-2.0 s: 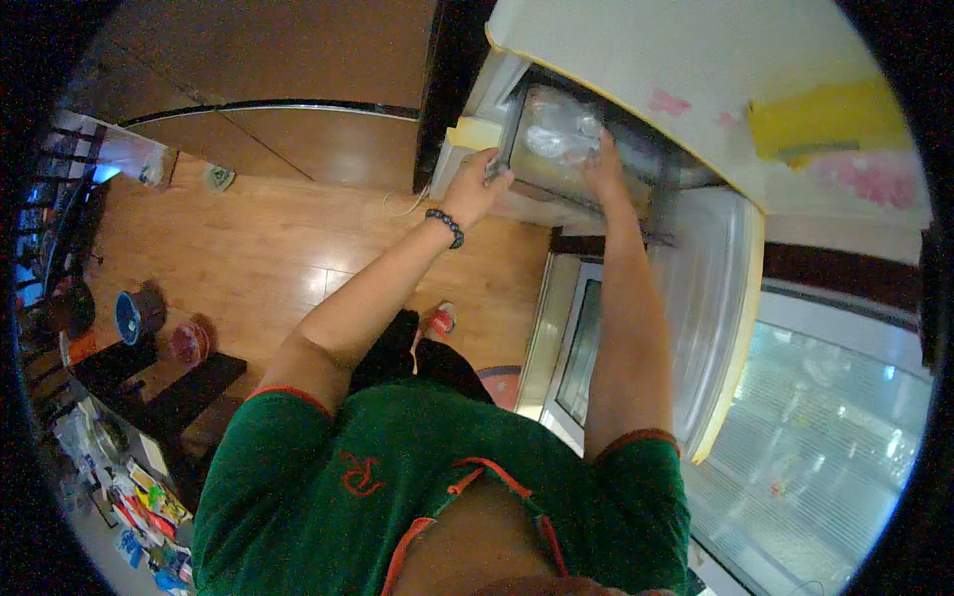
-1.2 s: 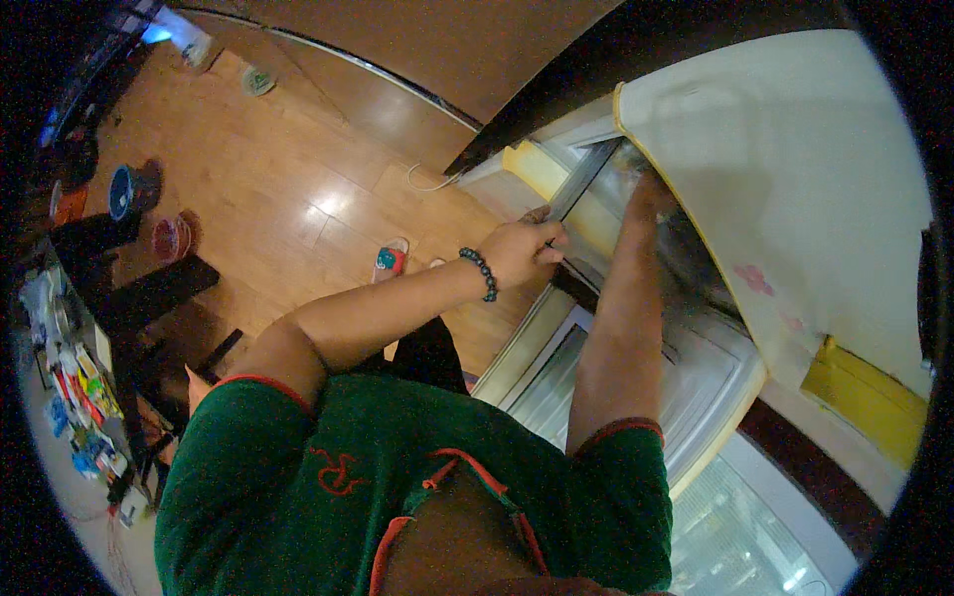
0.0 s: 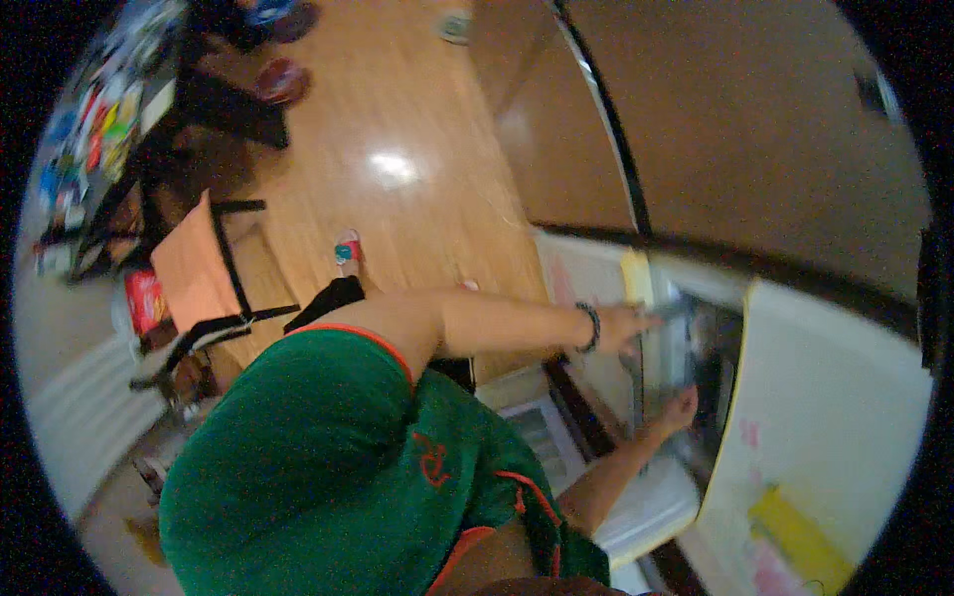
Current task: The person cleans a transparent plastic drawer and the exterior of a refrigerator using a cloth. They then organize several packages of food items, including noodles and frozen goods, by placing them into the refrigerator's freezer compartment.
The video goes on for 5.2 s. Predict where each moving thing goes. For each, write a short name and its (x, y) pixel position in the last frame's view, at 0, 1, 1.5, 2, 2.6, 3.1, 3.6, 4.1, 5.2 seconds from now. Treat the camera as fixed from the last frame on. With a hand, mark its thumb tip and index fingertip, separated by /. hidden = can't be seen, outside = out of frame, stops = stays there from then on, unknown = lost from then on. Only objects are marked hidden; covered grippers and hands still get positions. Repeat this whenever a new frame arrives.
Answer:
red food packet: hidden (90, 135) (90, 135) (104, 134) (95, 131) (92, 123) (118, 113) (119, 109) (136, 130)
red food packet: hidden (104, 101) (104, 101) (104, 101) (104, 101) (104, 101) (104, 119) (110, 123) (136, 117)
left hand: (627, 349)/(652, 324) (186, 141)/(183, 139) (99, 152)/(104, 147) (107, 151)/(112, 152) (99, 148)/(100, 152) (83, 143)/(88, 139) (99, 139)/(109, 147) (108, 131)/(114, 134) (132, 143)/(137, 137)
right hand: (687, 386)/(694, 383) (260, 53)/(261, 47) (157, 67)/(157, 67) (140, 92)/(141, 93) (133, 101)/(133, 102) (106, 92)/(112, 85) (136, 89)/(139, 87) (138, 87)/(143, 84) (141, 102)/(142, 99)

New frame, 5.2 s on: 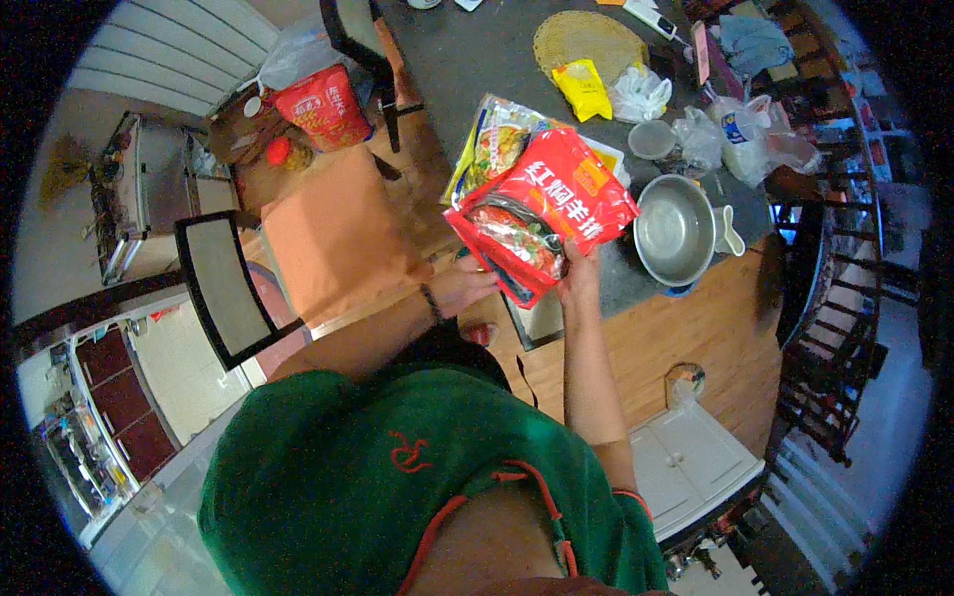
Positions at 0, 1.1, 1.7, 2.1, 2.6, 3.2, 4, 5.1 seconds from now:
red food packet: (514, 253) (547, 332) (552, 328) (588, 347) (573, 366) (511, 348) (567, 92) (608, 299)
red food packet: (549, 209) (564, 305) (565, 307) (599, 329) (599, 362) (545, 363) (562, 128) (600, 318)
green and orange food packets: (495, 146) (513, 161) (498, 164) (566, 287) (570, 303) (551, 307) (646, 134) (652, 333)
left hand: (491, 259)/(504, 244) (504, 167)/(467, 137) (481, 153)/(483, 148) (539, 253)/(556, 232) (554, 282)/(570, 268) (544, 293)/(551, 302) (683, 192)/(651, 202) (711, 340)/(710, 346)
right hand: (570, 232)/(578, 217) (588, 332)/(598, 313) (586, 337)/(593, 323) (583, 325)/(595, 309) (562, 343)/(581, 335) (535, 355)/(538, 349) (637, 175)/(620, 192) (632, 410)/(627, 417)

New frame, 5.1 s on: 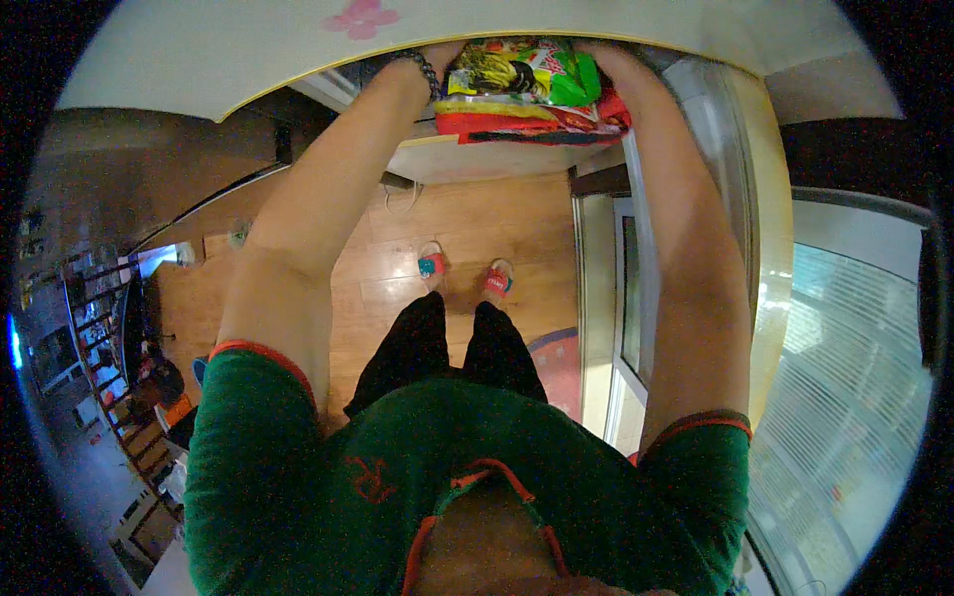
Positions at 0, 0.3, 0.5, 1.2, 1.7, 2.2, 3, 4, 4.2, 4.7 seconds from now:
transparent plastic freezer drawer: (499, 89) (499, 89) (499, 89) (518, 79) (514, 79) (506, 70) (506, 70) (506, 70) (506, 70) hidden
red food packet: (529, 128) (528, 101) (535, 92) (558, 68) (556, 52) (556, 52) (556, 52) (556, 52) (556, 52) hidden
red food packet: (529, 118) (525, 93) (531, 84) (549, 59) hidden hidden hidden hidden hidden hidden
green and orange food packets: (522, 74) (528, 57) (534, 68) (552, 41) hidden hidden hidden hidden hidden hidden
left hand: (494, 24)/(482, 18) (505, 20)/(485, 5) (512, 25)/(491, 14) (537, 20)/(516, 0) unknown
right hand: (575, 42)/(575, 40) (567, 29)/(571, 26) (563, 38)/(583, 30) (544, 113)/(561, 96) (548, 118)/(561, 93) (553, 120)/(561, 92) (552, 118)/(562, 88) (531, 116)/(541, 83) (318, 298)/(299, 277) (228, 383)/(218, 379)

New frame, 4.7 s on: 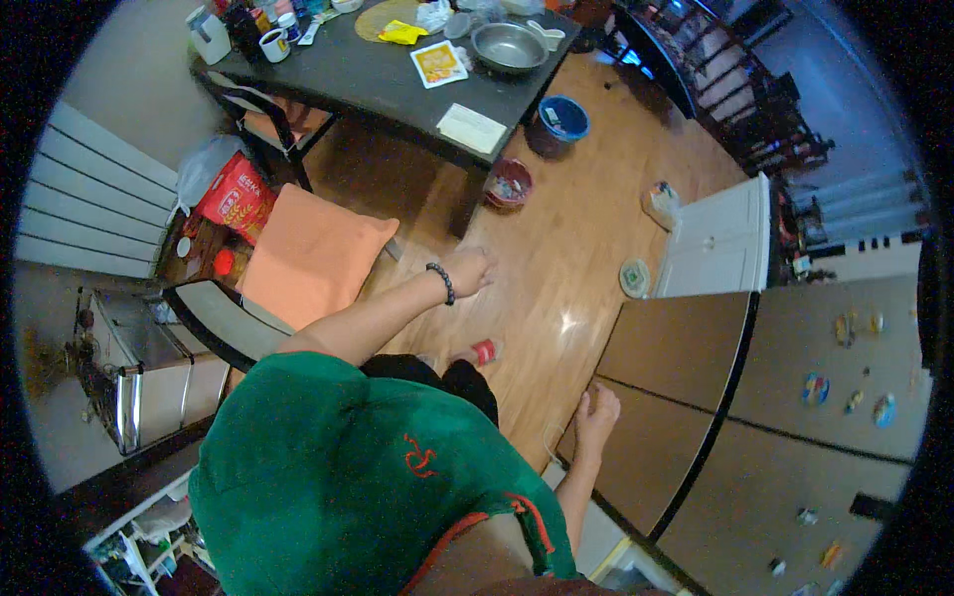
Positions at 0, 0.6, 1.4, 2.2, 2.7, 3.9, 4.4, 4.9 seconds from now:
white plastic bag of food: (434, 15) (434, 15) outside (532, 53) (564, 74) (530, 117) (551, 143) (558, 193)
clear plastic bag of dark food: hidden (482, 0) (482, 0) (482, 0) (482, 8) (486, 89) (519, 137) (530, 173)
yellow and white sauce packet: (438, 64) (438, 64) (438, 64) (438, 64) (438, 64) (438, 64) (439, 75) (447, 32)
left hand: (489, 282)/(492, 265) (448, 80)/(442, 73) outside outside outside (515, 82)/(514, 80) (434, 58)/(425, 45) (441, 29)/(436, 27)
right hand: (588, 394)/(598, 385) (552, 206)/(553, 199) (499, 112)/(498, 108) (538, 46)/(531, 48) (586, 64)/(567, 67) (523, 104)/(520, 109) (548, 125)/(552, 135) (559, 172)/(560, 178)

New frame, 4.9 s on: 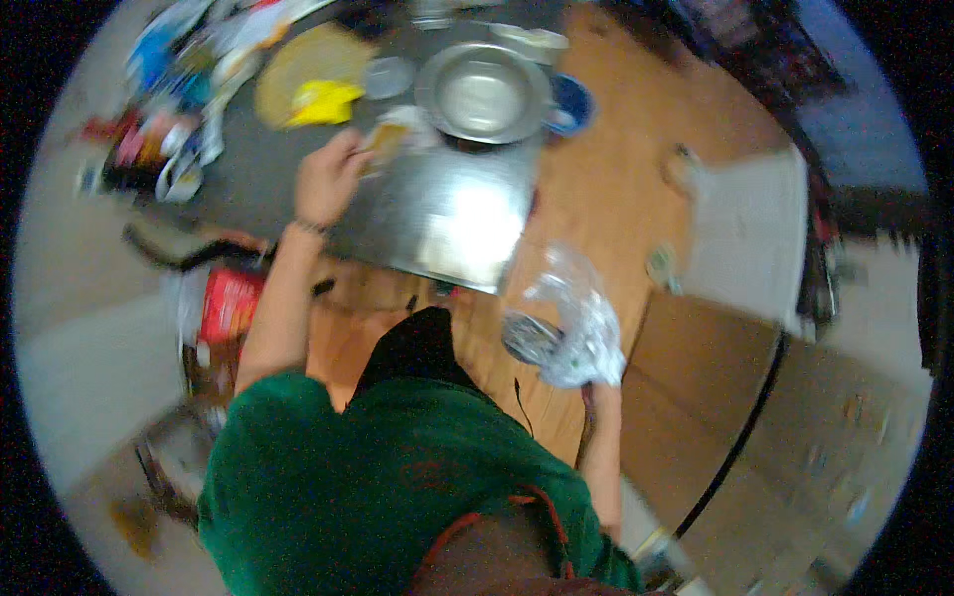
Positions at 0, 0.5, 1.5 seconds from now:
white plastic bag of food: (584, 355) (594, 517) (647, 593)
clear plastic bag of dark food: (549, 316) (592, 484) (655, 572)
yellow and white sauce packet: (382, 146) (554, 381) (671, 550)
left hand: (370, 158)/(363, 153) (608, 490)/(617, 492) (671, 547)/(670, 540)
right hand: (583, 334)/(585, 323) (593, 513)/(619, 499) (649, 592)/(651, 590)

